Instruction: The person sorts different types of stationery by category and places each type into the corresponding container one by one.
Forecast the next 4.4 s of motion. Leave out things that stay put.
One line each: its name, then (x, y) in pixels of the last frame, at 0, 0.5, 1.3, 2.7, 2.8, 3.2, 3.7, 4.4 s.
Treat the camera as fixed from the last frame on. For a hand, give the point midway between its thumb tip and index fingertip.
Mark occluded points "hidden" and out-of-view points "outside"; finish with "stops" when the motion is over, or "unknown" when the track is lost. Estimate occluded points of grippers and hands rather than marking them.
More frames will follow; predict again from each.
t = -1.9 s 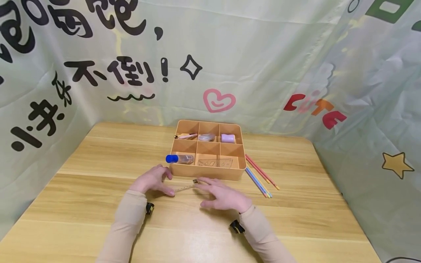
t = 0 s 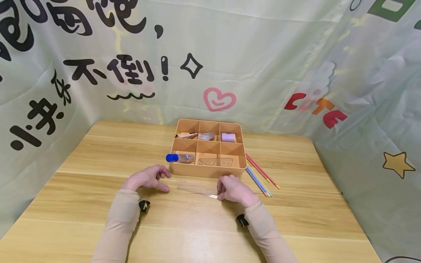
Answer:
clear plastic ruler: (199, 189) (201, 189) (211, 181) (222, 151) (222, 151) (218, 159) (217, 160) (211, 161)
left hand: (172, 184) (173, 182) (174, 173) (172, 161) (172, 161) (169, 155) (169, 156) (174, 155)
right hand: (222, 196) (226, 193) (234, 187) (242, 160) (242, 160) (236, 162) (236, 160) (243, 158)

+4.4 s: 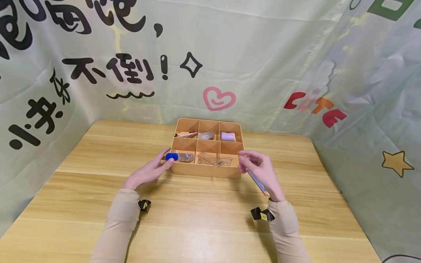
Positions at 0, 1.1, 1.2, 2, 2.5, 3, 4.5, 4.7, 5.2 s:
yellow pencil: (258, 177) (258, 177) (258, 177) (258, 177) (258, 177) (257, 176) (258, 175) (259, 172) (265, 161)
right hand: (242, 157) (254, 160) (254, 162) (257, 171) (259, 177) (263, 179) (267, 181) (268, 179) (272, 168)

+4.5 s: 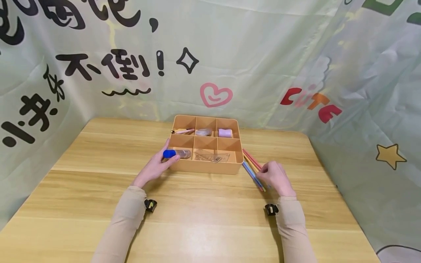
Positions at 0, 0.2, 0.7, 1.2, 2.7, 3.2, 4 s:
yellow pencil: (255, 170) (256, 168) (262, 157) (268, 148) (261, 147) (255, 150) (248, 154)
right hand: (264, 177) (265, 175) (269, 164) (277, 151) (271, 149) (263, 152) (257, 156)

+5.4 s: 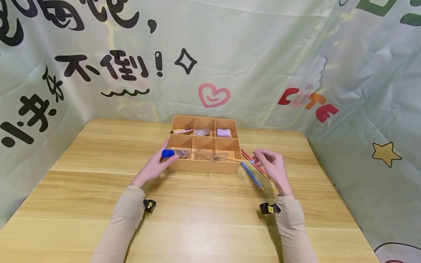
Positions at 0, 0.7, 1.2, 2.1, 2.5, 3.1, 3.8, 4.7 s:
right hand: (258, 153) (258, 155) (255, 161) (255, 172) (255, 174) (255, 177) (255, 179) (258, 173)

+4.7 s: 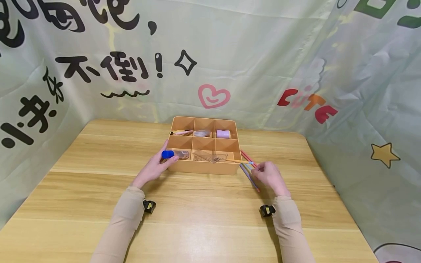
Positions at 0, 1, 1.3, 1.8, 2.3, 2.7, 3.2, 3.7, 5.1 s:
light blue pencil: (253, 172) (256, 157) (257, 154) (260, 151) (261, 149) (261, 149) (261, 147) (261, 147) hidden
right hand: (257, 174) (262, 160) (265, 156) (268, 153) stops

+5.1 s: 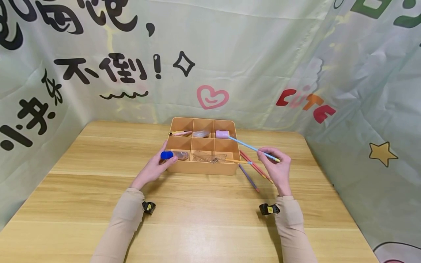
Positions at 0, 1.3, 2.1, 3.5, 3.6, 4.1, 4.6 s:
light blue pencil: hidden (249, 153) (231, 158) stops

